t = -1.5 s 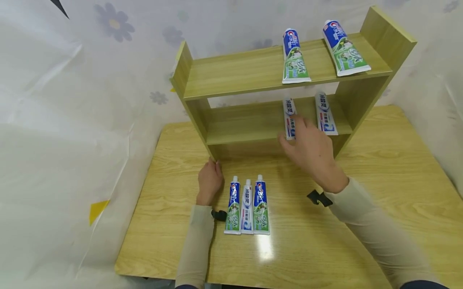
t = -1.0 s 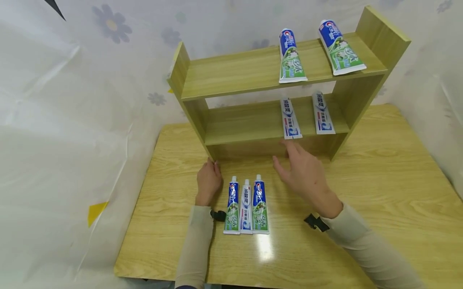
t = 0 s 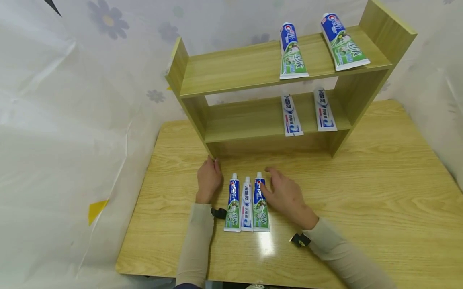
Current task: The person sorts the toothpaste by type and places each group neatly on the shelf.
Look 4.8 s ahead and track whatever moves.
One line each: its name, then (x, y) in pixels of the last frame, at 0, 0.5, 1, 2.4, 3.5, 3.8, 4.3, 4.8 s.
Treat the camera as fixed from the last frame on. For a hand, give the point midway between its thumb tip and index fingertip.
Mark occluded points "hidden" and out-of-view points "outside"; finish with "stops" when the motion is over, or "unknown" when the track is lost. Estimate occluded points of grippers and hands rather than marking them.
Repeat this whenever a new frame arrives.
blue and green Crest toothpaste tube: (260, 203) (260, 203) (262, 204) (271, 199) (270, 130) (266, 99) (250, 78) hidden
right hand: (265, 178) (262, 185) (260, 188) (265, 181) (263, 110) (258, 76) (243, 50) unknown

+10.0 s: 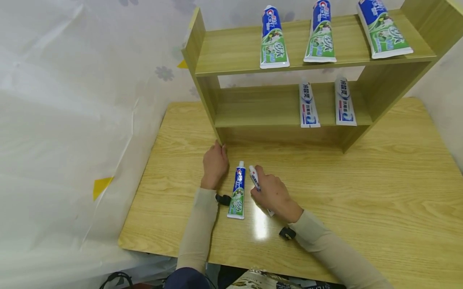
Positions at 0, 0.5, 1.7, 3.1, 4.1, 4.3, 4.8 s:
white toothpaste tube: (261, 191) (265, 181) (271, 118) (267, 104) stops
right hand: (257, 180) (259, 167) (271, 99) (267, 95) (270, 108) (269, 120) (252, 159)

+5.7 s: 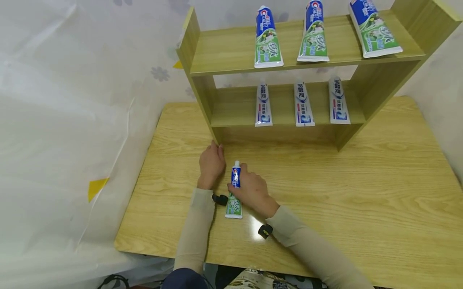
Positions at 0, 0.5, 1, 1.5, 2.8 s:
right hand: (237, 177) (238, 177) (238, 176) (234, 167) unknown

